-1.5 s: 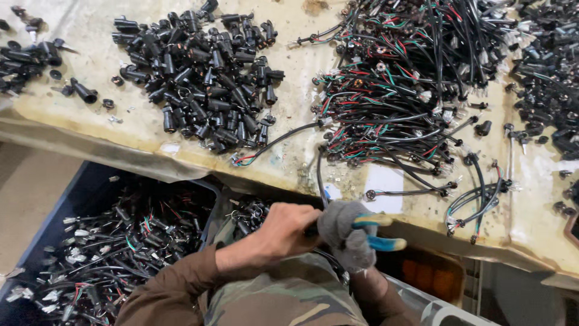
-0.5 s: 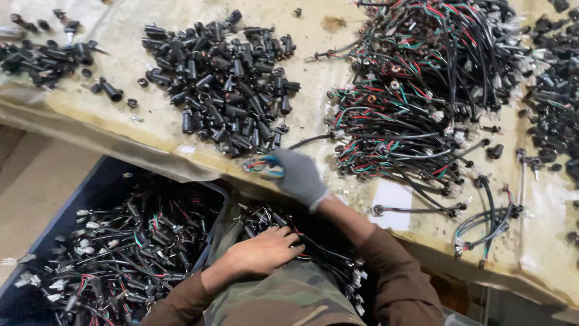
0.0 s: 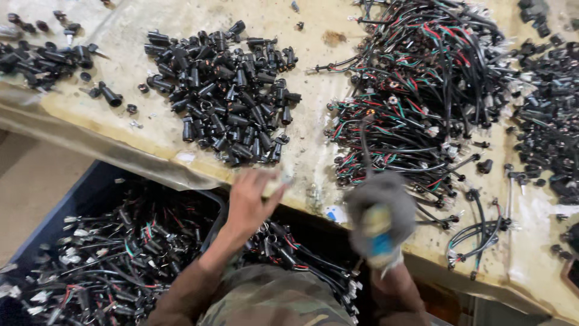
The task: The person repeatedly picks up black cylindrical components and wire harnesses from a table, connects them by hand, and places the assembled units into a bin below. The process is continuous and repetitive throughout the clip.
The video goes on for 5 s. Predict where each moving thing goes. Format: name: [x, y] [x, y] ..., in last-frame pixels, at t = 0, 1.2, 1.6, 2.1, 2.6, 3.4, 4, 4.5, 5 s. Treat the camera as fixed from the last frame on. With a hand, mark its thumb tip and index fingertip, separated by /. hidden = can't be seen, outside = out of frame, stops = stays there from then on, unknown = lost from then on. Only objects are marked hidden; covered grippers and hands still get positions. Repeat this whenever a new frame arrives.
blue and yellow handled pliers: [378, 232] [344, 193] [335, 239] [399, 240] [412, 260] [362, 204] [323, 189] [384, 217] [339, 219]
black wire harness: [366, 158] [370, 175] [316, 199] [347, 210] [342, 231] hidden hidden hidden hidden
black wire harness: [425, 223] [425, 223] [425, 223] [425, 223] [425, 223] [416, 184] [394, 178] [377, 173] [335, 181]
black cylindrical switch housing: hidden [310, 211] [308, 243] [330, 257] [306, 258] hidden hidden hidden hidden
black cylindrical switch housing: hidden hidden hidden hidden hidden [268, 134] [308, 162] [314, 199] [307, 222]
left hand: [283, 187]/[275, 177] [314, 214]/[322, 211] [311, 259]/[315, 243] [337, 267]/[333, 253] [311, 271]/[316, 257] [267, 146]/[276, 132] [290, 146]/[313, 157] [327, 215]/[327, 203] [315, 235]/[315, 219]
right hand: [339, 199]/[348, 193] [338, 198]/[348, 192] [319, 253]/[322, 235] [421, 256]/[385, 250] [426, 230]/[413, 225] [360, 189]/[362, 181] [327, 198]/[325, 178] [348, 209]/[356, 203] [317, 219]/[324, 212]

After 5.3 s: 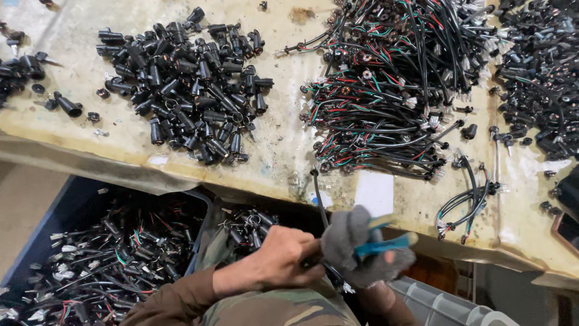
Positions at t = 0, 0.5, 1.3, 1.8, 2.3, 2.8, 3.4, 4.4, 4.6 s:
blue and yellow handled pliers: [378, 236] [384, 227] [376, 132] [317, 176] [308, 179] [321, 177] [321, 216] [391, 144] [370, 152]
black wire harness: hidden hidden hidden [352, 150] [352, 200] [352, 245] [309, 179] [313, 261] [307, 247]
black cylindrical switch housing: hidden hidden [258, 103] [275, 95] [297, 176] [289, 190] [293, 217] [281, 263] hidden
left hand: [316, 266]/[320, 249] [321, 276]/[319, 260] [284, 201]/[286, 194] [279, 104]/[274, 90] [291, 168]/[302, 177] [309, 204]/[312, 187] [300, 229]/[293, 216] [280, 278]/[295, 269] [268, 273]/[291, 245]
right hand: [389, 255]/[364, 244] [384, 229]/[363, 243] [374, 130]/[372, 124] [313, 182]/[314, 161] [307, 188]/[304, 166] [315, 184]/[322, 172] [306, 205]/[309, 202] [371, 142]/[384, 140] [364, 149]/[375, 145]

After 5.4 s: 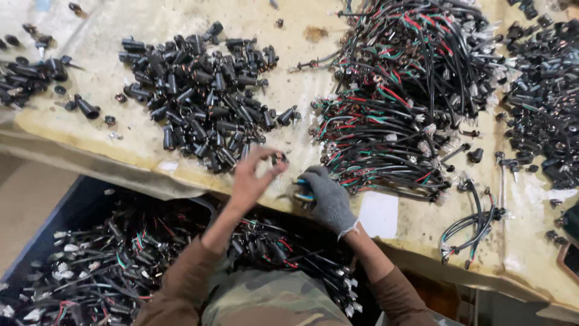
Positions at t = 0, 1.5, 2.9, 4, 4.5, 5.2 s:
blue and yellow handled pliers: [303, 190] [389, 239] [227, 219] [438, 216] [327, 187] [361, 233]
black wire harness: hidden [352, 213] [307, 271] hidden hidden hidden
black wire harness: hidden hidden hidden [407, 186] [383, 183] [348, 178]
black cylindrical switch housing: [279, 159] [321, 263] hidden hidden hidden hidden
black cylindrical switch housing: [286, 116] [286, 116] [286, 116] [298, 110] [303, 148] [312, 222]
left hand: [284, 166]/[278, 152] [330, 277]/[333, 259] [271, 285]/[290, 273] [291, 114]/[288, 109] [298, 156]/[288, 142] [320, 233]/[324, 217]
right hand: [300, 200]/[304, 177] [403, 248]/[372, 251] [239, 220]/[240, 211] [478, 194]/[478, 191] [325, 202]/[331, 178] [331, 226]/[337, 216]

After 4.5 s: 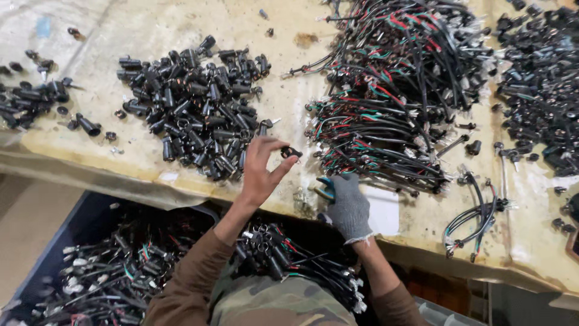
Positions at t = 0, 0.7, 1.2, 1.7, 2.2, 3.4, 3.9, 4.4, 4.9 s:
blue and yellow handled pliers: [325, 189] [357, 235] [367, 248] [377, 266] [357, 145] [310, 193] [327, 194] [323, 228] [372, 268]
black wire harness: [377, 184] [341, 181] [318, 199] [321, 221] [307, 261] hidden hidden hidden hidden
black wire harness: hidden hidden hidden hidden hidden hidden [354, 263] [313, 190] [336, 222]
black cylindrical switch housing: [289, 153] [304, 225] [302, 245] [312, 273] hidden hidden hidden hidden hidden
black cylindrical switch housing: hidden [258, 133] [258, 133] [258, 133] [258, 133] [277, 203] [286, 220] [291, 236] [304, 278]
left hand: [293, 160]/[282, 147] [317, 237]/[321, 220] [312, 255]/[310, 244] [330, 288]/[332, 271] [267, 287]/[290, 258] [273, 194]/[289, 204] [311, 230]/[312, 217] [307, 249]/[304, 230] [325, 286]/[325, 273]
right hand: [324, 205]/[329, 181] [326, 229]/[332, 219] [341, 236]/[345, 242] [369, 266]/[349, 273] [354, 145]/[365, 143] [311, 200]/[311, 180] [319, 201]/[323, 195] [304, 231]/[313, 222] [358, 277]/[346, 285]

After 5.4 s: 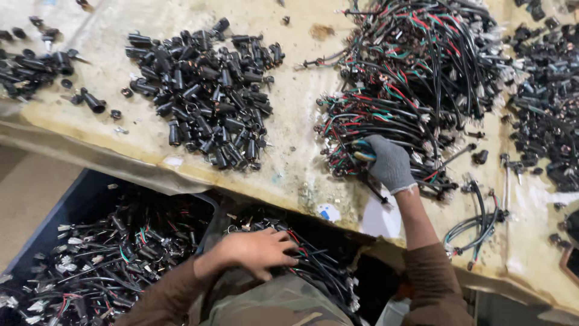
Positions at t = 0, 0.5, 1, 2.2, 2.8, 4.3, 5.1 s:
blue and yellow handled pliers: [363, 150] [428, 134] [410, 160] [321, 197] [320, 215] [314, 217] [372, 224]
black wire harness: hidden hidden [450, 113] hidden [327, 186] [321, 170] [331, 189]
black cylindrical switch housing: hidden hidden hidden [298, 192] [295, 198] [285, 197] [297, 207]
left hand: [266, 281]/[297, 263] [285, 61]/[274, 41] [291, 72]/[292, 59] [295, 181]/[305, 188] [294, 187]/[301, 193] [281, 195]/[287, 199] [306, 222]/[316, 205]
right hand: [369, 155]/[364, 140] [413, 134]/[416, 130] [390, 145]/[386, 137] [323, 203]/[326, 190] [304, 221]/[309, 213] [296, 209]/[299, 206] [339, 221]/[340, 216]

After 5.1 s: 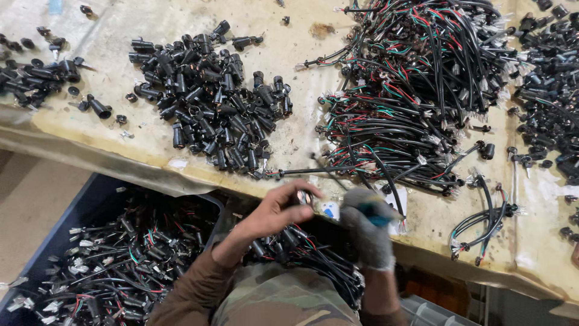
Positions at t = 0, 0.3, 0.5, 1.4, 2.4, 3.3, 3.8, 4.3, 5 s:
blue and yellow handled pliers: [378, 214] [335, 229] [333, 212] [408, 239] [328, 181] [314, 189] [321, 189] [353, 231] [398, 219]
black wire harness: [337, 179] [312, 181] [299, 183] [343, 216] [328, 244] hidden hidden hidden hidden
black wire harness: [317, 170] [317, 170] [317, 170] [317, 170] [317, 170] [324, 244] [333, 240] [339, 153] [357, 178]
black cylindrical switch housing: [303, 197] [305, 233] [299, 219] [330, 267] [296, 255] hidden hidden hidden hidden
black cylindrical switch housing: hidden hidden hidden hidden hidden [267, 158] [298, 185] [308, 224] [321, 240]
left hand: [312, 213]/[322, 196] [313, 246]/[316, 228] [310, 234]/[307, 216] [336, 282]/[342, 253] [297, 267]/[305, 254] [266, 168]/[264, 150] [288, 175]/[306, 182] [315, 241]/[321, 231] [331, 251]/[329, 233]
right hand: [344, 211]/[346, 207] [319, 240]/[320, 221] [303, 216]/[311, 207] [438, 259]/[396, 255] [305, 193]/[311, 196] [318, 190]/[316, 176] [323, 196]/[325, 184] [327, 233]/[331, 218] [426, 230]/[386, 220]

